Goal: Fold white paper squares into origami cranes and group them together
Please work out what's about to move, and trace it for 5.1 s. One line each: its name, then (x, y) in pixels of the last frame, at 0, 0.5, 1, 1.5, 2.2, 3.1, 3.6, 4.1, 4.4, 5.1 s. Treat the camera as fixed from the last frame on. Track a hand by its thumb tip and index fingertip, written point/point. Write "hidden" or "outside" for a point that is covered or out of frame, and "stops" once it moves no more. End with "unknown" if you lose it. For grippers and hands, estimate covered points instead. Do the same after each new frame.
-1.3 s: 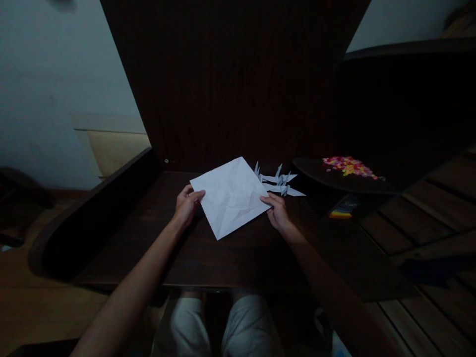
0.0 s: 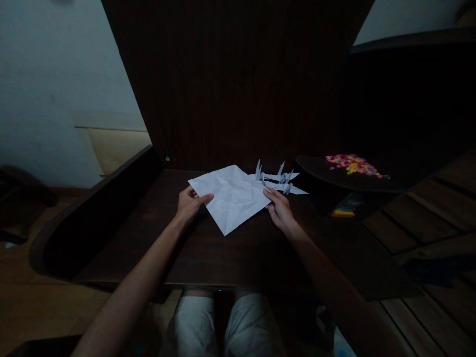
white origami paper square: (229, 196) (234, 197) (234, 205) (235, 201) (233, 201) (238, 208) (227, 211) stops
left hand: (214, 196)/(206, 186) (217, 200)/(211, 192) (223, 211)/(220, 204) (222, 212)/(217, 199) (225, 204)/(218, 200) (224, 226)/(233, 217) (221, 219)/(226, 219) (217, 214)/(223, 205) (215, 204)/(215, 196) (210, 204)/(208, 182)
right hand: (263, 192)/(262, 189) (252, 201)/(258, 192) (244, 211)/(247, 204) (246, 209)/(250, 199) (244, 204)/(247, 193) (245, 209)/(247, 203) (246, 213)/(239, 203) (239, 226)/(234, 211) (237, 222)/(234, 212) (236, 225)/(231, 213)

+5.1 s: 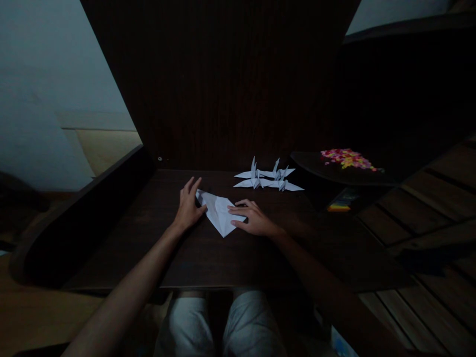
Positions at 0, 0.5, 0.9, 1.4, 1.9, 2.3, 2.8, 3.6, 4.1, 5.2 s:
white origami paper square: (220, 212) (221, 213) (220, 214) (220, 211) (222, 211) (225, 209) (231, 209) (217, 218) (223, 217) (227, 218)
left hand: (205, 204)/(203, 181) (208, 202)/(213, 199) (206, 200)/(210, 199) (213, 200)/(184, 174) (225, 215)/(215, 186) (227, 214)/(220, 186) (221, 213)/(222, 184) (216, 204)/(200, 178) (211, 209)/(221, 195) (226, 221)/(232, 208)
right hand: (232, 224)/(226, 213) (232, 224)/(226, 212) (232, 223)/(224, 218) (231, 225)/(224, 215) (231, 225)/(231, 193) (233, 220)/(233, 193) (238, 213)/(236, 203) (224, 226)/(223, 211) (234, 220)/(231, 208) (236, 218)/(227, 205)

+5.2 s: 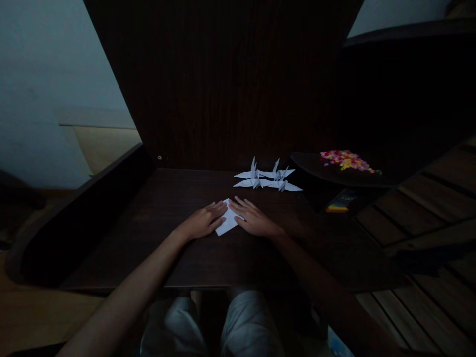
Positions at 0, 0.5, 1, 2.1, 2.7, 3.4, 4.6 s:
white origami paper square: (226, 217) (226, 216) (228, 214) (228, 215) (229, 214) (233, 218) (228, 205)
left hand: (225, 221)/(231, 208) (224, 233)/(228, 205) (222, 220)/(219, 197) (223, 216)/(226, 206) (223, 227)/(229, 213) (229, 230)/(237, 218) (227, 209)/(226, 211)
right hand: (235, 218)/(227, 205) (237, 220)/(231, 206) (238, 219)/(227, 210) (236, 218)/(228, 201) (242, 228)/(237, 218) (237, 213)/(236, 203) (239, 205)/(238, 197)

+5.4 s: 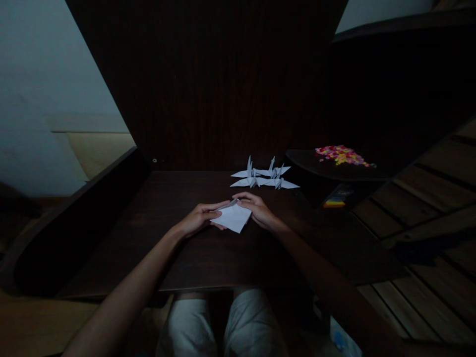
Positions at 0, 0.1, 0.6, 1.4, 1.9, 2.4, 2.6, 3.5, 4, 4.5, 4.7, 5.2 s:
white origami paper square: (233, 216) (234, 216) (235, 220) (227, 204) (228, 210) (228, 218) (228, 222) (227, 221) (230, 215) stops
left hand: (223, 215)/(230, 203) (223, 215)/(230, 205) (225, 227)/(232, 217) (222, 216)/(224, 203) (229, 218)/(223, 209) (228, 213)/(230, 208) (225, 213)/(229, 206) (224, 207)/(225, 199) (227, 211)/(226, 197) (225, 207)/(221, 192) (225, 207)/(223, 194) (225, 209)/(224, 200)
right hand: (237, 203)/(234, 198) (237, 203)/(234, 199) (235, 211)/(231, 202) (239, 211)/(233, 205) (234, 211)/(237, 195) (231, 211)/(225, 203) (233, 211)/(226, 210) (232, 211)/(229, 208) (233, 204)/(233, 204) (235, 203)/(232, 194) (237, 201)/(232, 192) (232, 209)/(230, 201)

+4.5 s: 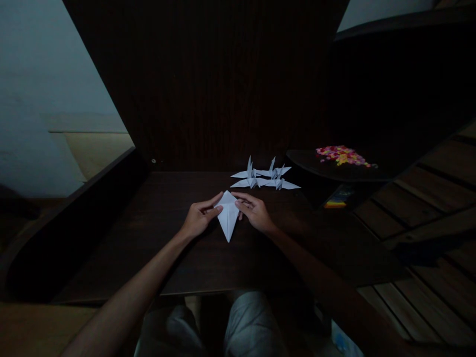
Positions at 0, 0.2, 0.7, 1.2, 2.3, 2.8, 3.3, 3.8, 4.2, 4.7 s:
white origami paper square: (228, 213) (229, 214) (227, 215) (227, 220) (227, 217) (227, 216) (228, 220) (234, 222) (231, 224) (229, 221)
left hand: (224, 209)/(221, 193) (225, 208)/(223, 195) (225, 210)/(224, 201) (224, 209)/(225, 208) (227, 213)/(223, 203) (226, 211)/(222, 198) (225, 210)/(224, 205) (225, 216)/(227, 209) (223, 219)/(228, 206) (221, 217)/(223, 215)
right hand: (235, 204)/(232, 195) (237, 202)/(232, 193) (232, 210)/(230, 202) (231, 209)/(231, 208) (232, 206)/(233, 202) (233, 206)/(238, 194) (232, 211)/(233, 200) (234, 208)/(234, 203) (243, 209)/(237, 205) (237, 213)/(234, 212)

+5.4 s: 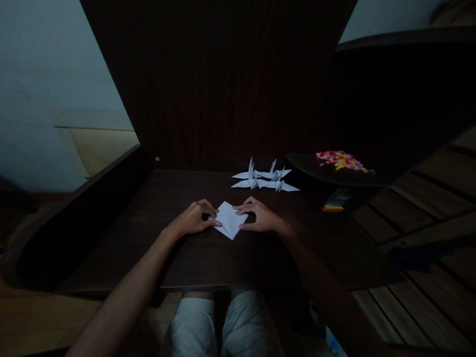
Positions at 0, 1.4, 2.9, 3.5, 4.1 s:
left hand: (220, 225)/(220, 220) (223, 223)/(222, 210) (229, 223)/(228, 204) (225, 215)/(223, 198) (226, 218)/(227, 204)
right hand: (240, 230)/(233, 216) (236, 213)/(231, 210) (237, 214)/(240, 206) (237, 207)/(236, 204) (237, 205)/(236, 203)

